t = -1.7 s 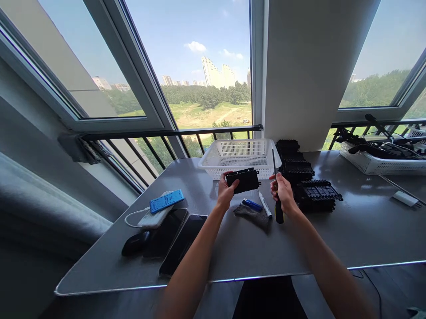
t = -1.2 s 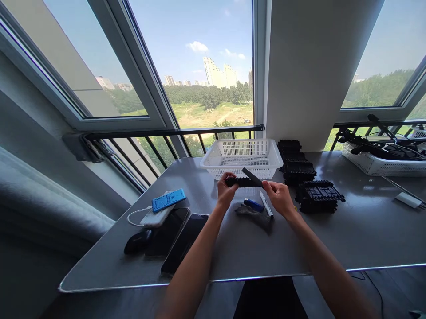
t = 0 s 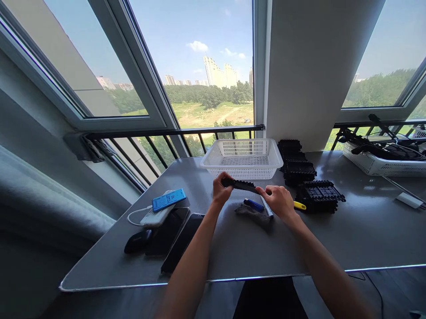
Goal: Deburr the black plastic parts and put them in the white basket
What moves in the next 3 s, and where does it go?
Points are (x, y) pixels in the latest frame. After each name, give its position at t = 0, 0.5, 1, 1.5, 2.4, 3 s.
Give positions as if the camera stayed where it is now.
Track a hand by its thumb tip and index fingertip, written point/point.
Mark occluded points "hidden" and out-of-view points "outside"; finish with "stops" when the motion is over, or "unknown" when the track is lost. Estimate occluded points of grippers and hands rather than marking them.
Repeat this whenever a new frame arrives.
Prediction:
file with yellow and black handle: (270, 195) (269, 195) (269, 196) (268, 195) (274, 199) (278, 201)
left hand: (233, 187)/(233, 183) (232, 188)/(232, 183) (233, 189)/(234, 184) (230, 187)/(230, 181) (226, 184)/(224, 179) (231, 186)/(230, 181)
right hand: (257, 189)/(265, 198) (256, 190)/(265, 198) (257, 189)/(265, 199) (257, 189)/(266, 200) (267, 195)/(268, 193) (270, 195)/(271, 195)

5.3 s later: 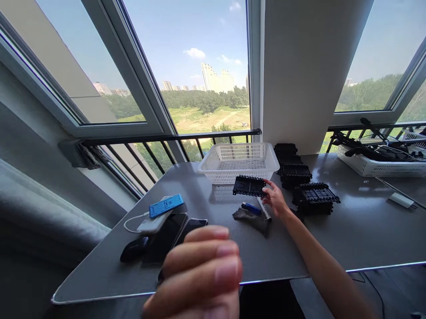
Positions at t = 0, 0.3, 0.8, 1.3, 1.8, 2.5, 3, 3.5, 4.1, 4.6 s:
black plastic part: (250, 186) (251, 185) (243, 187) (229, 192) (233, 196) (236, 197) (233, 196) (240, 201) stops
grey sandpaper sheet: (252, 221) (252, 221) (252, 221) (246, 213) (258, 205) (257, 202) (255, 195) (259, 194) (261, 194) (257, 201)
right hand: (262, 189)/(263, 180) (262, 190)/(264, 179) (253, 193)/(256, 183) (244, 210)/(247, 211) (251, 198)/(250, 197) (252, 197)/(249, 190) (254, 193)/(252, 195) (258, 189)/(256, 192) (259, 191)/(257, 193) (253, 201)/(250, 202)

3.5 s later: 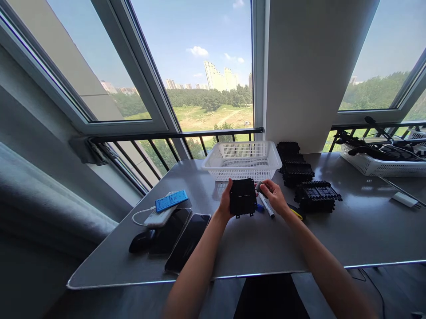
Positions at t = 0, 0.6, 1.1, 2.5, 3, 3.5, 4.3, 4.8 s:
black plastic part: (243, 197) (245, 199) (243, 197) (245, 198) (238, 194) (235, 191) (249, 201) (250, 201)
grey sandpaper sheet: (262, 191) (263, 190) (260, 197) (264, 191) (253, 206) (256, 201) (263, 193) (263, 193)
left hand: (231, 179)/(251, 182) (234, 179)/(253, 180) (234, 179)/(250, 182) (236, 179)/(251, 182) (228, 177)/(245, 180) (220, 174)/(238, 173) (245, 184)/(256, 187) (247, 185)/(257, 191)
right hand: (261, 185)/(259, 189) (261, 187)/(259, 190) (256, 197)/(253, 199) (261, 188)/(258, 188) (251, 207)/(248, 208) (251, 202)/(251, 203) (257, 191)/(256, 188) (258, 191)/(256, 191)

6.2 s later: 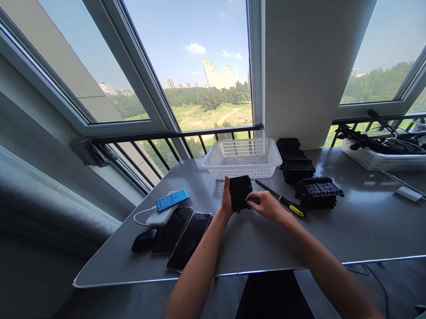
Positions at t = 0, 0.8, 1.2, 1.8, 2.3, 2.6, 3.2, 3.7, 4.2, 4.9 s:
black plastic part: (241, 193) (254, 201) (252, 198) (252, 199) (247, 195) (246, 194) (247, 195) (254, 202) (246, 193) (249, 197)
grey sandpaper sheet: (254, 201) (261, 190) (257, 195) (257, 196) (255, 198) (255, 199) (254, 204) (259, 191) (250, 202) (256, 191)
left hand: (227, 176)/(245, 179) (244, 182)/(261, 189) (241, 180)/(258, 184) (241, 181)/(257, 184) (235, 178)/(252, 180) (233, 178)/(251, 180) (233, 178)/(250, 179) (245, 183)/(261, 185) (231, 178)/(250, 179) (236, 180)/(254, 182)
right hand: (249, 203)/(245, 201) (257, 189)/(252, 187) (253, 193)/(248, 191) (252, 196)/(248, 195) (250, 199)/(246, 198) (249, 200)/(246, 199) (251, 207)/(249, 208) (254, 190)/(249, 187) (245, 203)/(240, 202) (252, 191)/(247, 187)

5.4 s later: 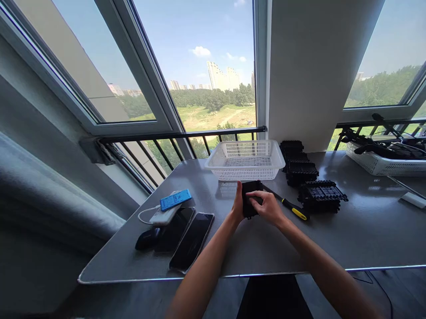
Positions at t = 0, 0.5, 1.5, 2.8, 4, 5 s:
black plastic part: (252, 198) (247, 194) (240, 190) (248, 193) (241, 190) (238, 191)
grey sandpaper sheet: (256, 200) (256, 202) (246, 215) (269, 188) (267, 187) (259, 199)
left hand: (240, 181)/(257, 183) (232, 180)/(252, 180) (224, 177)/(241, 172) (250, 183)/(246, 179) (240, 179)/(235, 174) (233, 177)/(233, 177)
right hand: (251, 200)/(244, 195) (251, 201)/(246, 201) (242, 214)/(234, 212) (263, 186)/(261, 183) (262, 189)/(264, 181) (256, 200)/(250, 196)

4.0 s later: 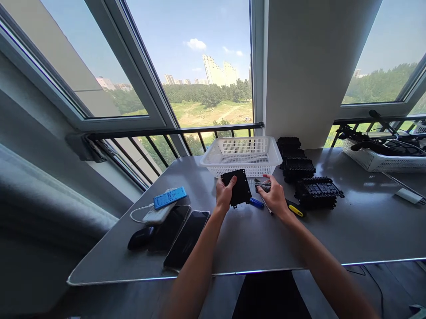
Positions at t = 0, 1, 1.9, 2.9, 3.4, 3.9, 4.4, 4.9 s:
black plastic part: (236, 188) (234, 189) (239, 190) (247, 192) (253, 197) (249, 191) (242, 179) (243, 175)
grey sandpaper sheet: (263, 184) (255, 197) (252, 205) (251, 205) (263, 185) (250, 206) (261, 189) (264, 184)
left hand: (235, 177)/(230, 172) (228, 175)/(228, 175) (233, 177)/(233, 177) (234, 179)/(240, 182) (241, 180)/(251, 182) (231, 176)/(246, 178) (237, 178)/(235, 173) (239, 178)/(237, 171)
right hand: (258, 186)/(260, 178) (252, 197)/(246, 193) (250, 207)/(244, 206) (250, 208)/(243, 205) (261, 185)/(257, 176) (248, 208)/(243, 208) (257, 189)/(254, 186) (265, 182)/(262, 181)

